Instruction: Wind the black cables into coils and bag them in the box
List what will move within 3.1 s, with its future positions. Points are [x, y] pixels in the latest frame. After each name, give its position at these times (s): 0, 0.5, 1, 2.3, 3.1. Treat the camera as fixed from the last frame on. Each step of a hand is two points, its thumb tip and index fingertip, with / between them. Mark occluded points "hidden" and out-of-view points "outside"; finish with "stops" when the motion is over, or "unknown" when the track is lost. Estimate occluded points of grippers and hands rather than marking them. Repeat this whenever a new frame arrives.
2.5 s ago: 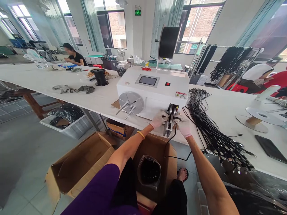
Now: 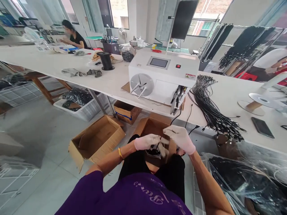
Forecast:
black cable: [162, 136] [156, 139] [152, 122] [178, 112] [180, 101]
left hand: [158, 131]/[161, 128] [158, 134]/[165, 133] [155, 123]/[159, 121] [182, 115]/[178, 118] [177, 102]/[179, 101]
right hand: [162, 137]/[161, 140] [161, 142]/[160, 146] [162, 139]/[160, 140] [180, 114]/[178, 110] [184, 101]/[182, 101]

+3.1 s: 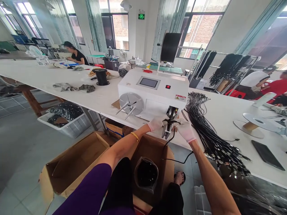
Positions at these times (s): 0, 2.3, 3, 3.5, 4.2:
black cable: hidden [183, 164] [145, 168] [95, 172] [124, 163]
left hand: [168, 122]/[170, 121] [178, 163]/[179, 169] [123, 206]/[137, 190] [86, 179]/[111, 175] [122, 162]/[136, 155]
right hand: [175, 123]/[172, 122] [182, 162]/[182, 169] [163, 168]/[158, 169] [124, 181]/[125, 187] [142, 181]/[140, 183]

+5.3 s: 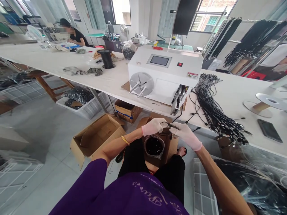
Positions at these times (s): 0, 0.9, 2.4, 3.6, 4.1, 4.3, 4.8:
black cable: [169, 127] [172, 126] [180, 100] [171, 120] [160, 152] hidden hidden
black cable: hidden hidden hidden hidden hidden [192, 116] [183, 130]
left hand: [168, 125]/[166, 128] [173, 125]/[169, 129] [177, 101]/[177, 101] [171, 111]/[172, 117] [166, 144]/[163, 150] unknown
right hand: [169, 129]/[168, 130] [172, 126]/[175, 129] [183, 102]/[182, 102] [176, 118]/[175, 114] [174, 137]/[174, 137] [186, 122]/[185, 126] [168, 152]/[170, 159]

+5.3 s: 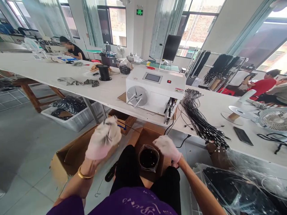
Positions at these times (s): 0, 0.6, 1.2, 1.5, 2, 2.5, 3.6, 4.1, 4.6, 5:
black cable: [130, 127] [139, 143] [145, 141] [155, 142] [163, 141] [165, 138] [169, 116] [172, 109] [171, 109] [169, 121]
left hand: [112, 124]/[116, 121] [141, 142]/[146, 143] [146, 135]/[155, 136] [157, 145]/[154, 148] [164, 143]/[159, 146] [166, 136]/[165, 140] [166, 116]/[168, 115] unknown
right hand: [155, 143]/[154, 146] [146, 153]/[148, 157] [158, 145]/[155, 146] [161, 143]/[160, 147] [162, 145]/[159, 141] [166, 134]/[166, 138] [175, 117]/[171, 117] [174, 110]/[171, 110] [173, 110]/[172, 110] [173, 118]/[172, 115]

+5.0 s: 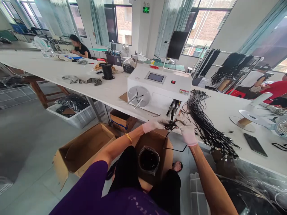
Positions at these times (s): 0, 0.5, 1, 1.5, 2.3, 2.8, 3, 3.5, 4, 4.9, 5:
black cable: [171, 125] [159, 159] hidden hidden hidden hidden hidden hidden hidden hidden hidden
black cable: hidden hidden [192, 127] [184, 140] [119, 147] [142, 161] [135, 138] [151, 140] [162, 145] [167, 136] [166, 135]
left hand: [166, 126]/[171, 122] [164, 158]/[162, 161] [169, 158]/[169, 156] [182, 154]/[183, 143] [120, 137]/[125, 126] [137, 161]/[150, 162] [139, 142]/[146, 135] [154, 144]/[157, 139] [163, 144]/[160, 149] [167, 140]/[167, 142] [167, 140]/[167, 142]
right hand: [176, 121]/[175, 119] [162, 153]/[161, 149] [195, 131]/[192, 130] [188, 142]/[185, 144] [137, 160]/[137, 160] [144, 156]/[143, 159] [146, 158]/[145, 162] [156, 154]/[157, 155] [161, 145]/[160, 147] [169, 137]/[167, 133] [170, 138]/[166, 136]

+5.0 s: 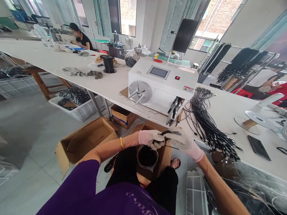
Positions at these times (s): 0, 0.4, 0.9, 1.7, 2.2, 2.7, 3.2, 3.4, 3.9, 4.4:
black cable: [165, 134] [170, 126] [176, 111] [176, 109] [165, 133] [156, 162] hidden hidden hidden hidden
black cable: hidden hidden hidden hidden hidden hidden [191, 128] [192, 126] [176, 140] [142, 149]
left hand: [166, 140]/[166, 141] [170, 129]/[171, 126] [175, 111]/[176, 111] [173, 109]/[175, 109] [161, 126]/[163, 130] [161, 166]/[158, 164] [158, 157]/[154, 159] [163, 155]/[161, 157] [174, 166]/[172, 166] [141, 143]/[146, 140]
right hand: [170, 138]/[165, 135] [175, 130]/[169, 130] [178, 111]/[177, 112] [179, 108]/[179, 110] [168, 131]/[167, 127] [159, 155]/[157, 150] [192, 138]/[191, 136] [195, 132]/[197, 133] [168, 161]/[167, 163] [150, 158]/[147, 159]

